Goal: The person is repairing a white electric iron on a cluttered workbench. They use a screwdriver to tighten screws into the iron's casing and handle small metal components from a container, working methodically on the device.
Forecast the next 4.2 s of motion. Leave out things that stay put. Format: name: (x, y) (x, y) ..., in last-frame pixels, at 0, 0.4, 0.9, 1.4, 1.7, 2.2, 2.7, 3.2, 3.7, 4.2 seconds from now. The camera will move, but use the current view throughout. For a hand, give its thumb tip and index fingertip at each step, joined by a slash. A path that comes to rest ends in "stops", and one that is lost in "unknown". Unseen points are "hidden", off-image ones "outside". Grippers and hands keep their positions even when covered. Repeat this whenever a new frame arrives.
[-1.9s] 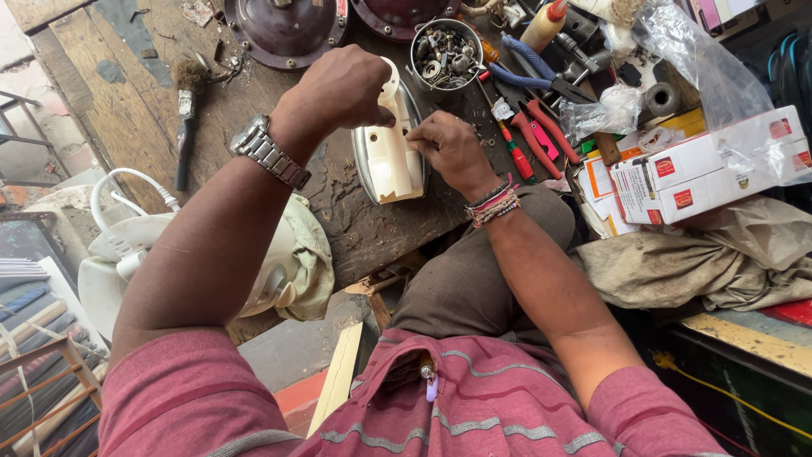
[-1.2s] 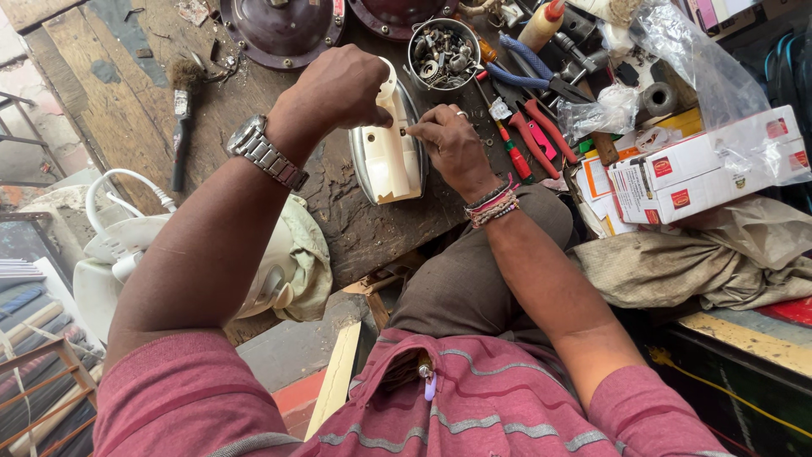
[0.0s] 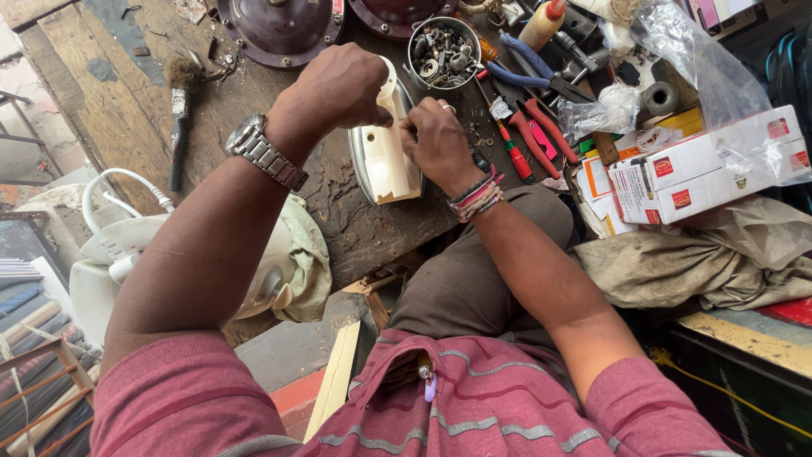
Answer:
right hand: (405, 133)/(412, 131) (418, 131)/(415, 125) (421, 132)/(409, 127) (417, 128)/(409, 124) (420, 138)/(407, 133) (434, 134)/(417, 126) (444, 147)/(445, 150) (412, 122)/(410, 114) (405, 127)/(405, 124) (409, 138)/(402, 133)

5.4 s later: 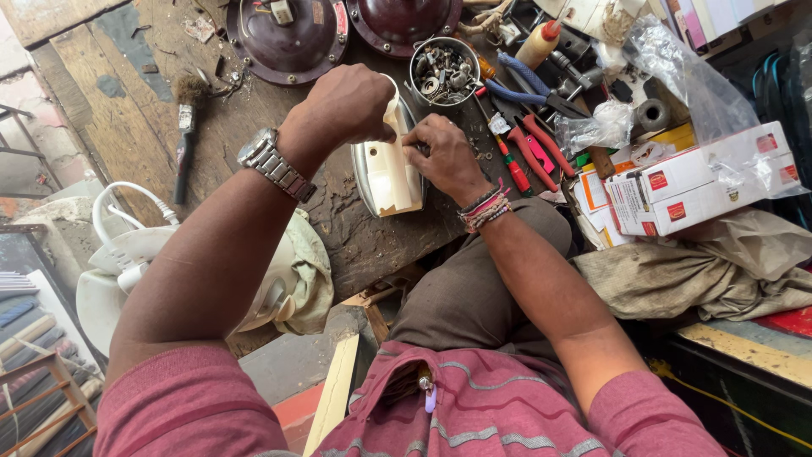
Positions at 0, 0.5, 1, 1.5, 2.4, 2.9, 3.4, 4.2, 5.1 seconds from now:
black-handled screwdriver: (485, 178) (485, 178) (485, 178) (485, 178) (485, 178) (485, 178) (485, 178) (484, 132) (444, 124)
left hand: (389, 142)/(374, 113) (390, 144)/(372, 114) (389, 145)/(370, 116) (389, 144)/(371, 113) (388, 144)/(371, 113) (389, 142)/(372, 114) (392, 144)/(374, 112) (395, 138)/(392, 95) (392, 138)/(405, 101)
right hand: (405, 152)/(411, 145) (406, 152)/(408, 145) (404, 152)/(411, 148) (408, 147)/(409, 139) (403, 150)/(414, 146) (404, 147)/(411, 142) (407, 144)/(421, 144) (489, 148)/(507, 114) (430, 141)/(442, 87)

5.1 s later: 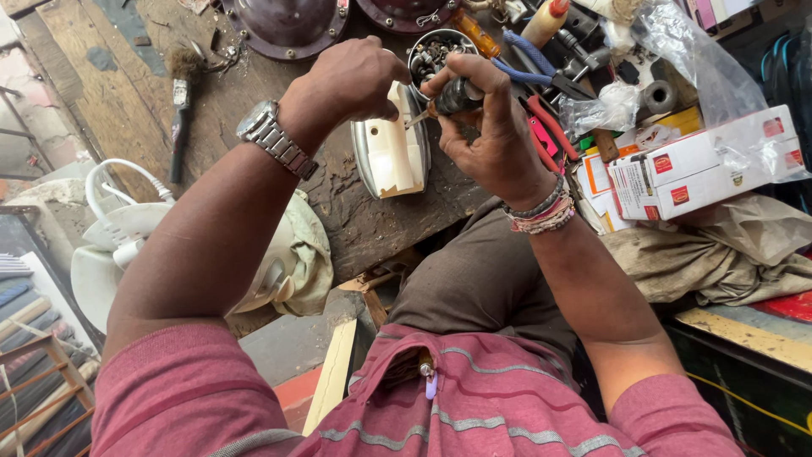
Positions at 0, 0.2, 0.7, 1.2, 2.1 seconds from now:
black-handled screwdriver: (449, 102) (445, 105) (442, 105) (437, 108) (432, 105)
right hand: (434, 121)/(448, 61) (437, 128)/(440, 75) (435, 122)/(434, 80) (428, 125)/(425, 84) (430, 119)/(419, 81)

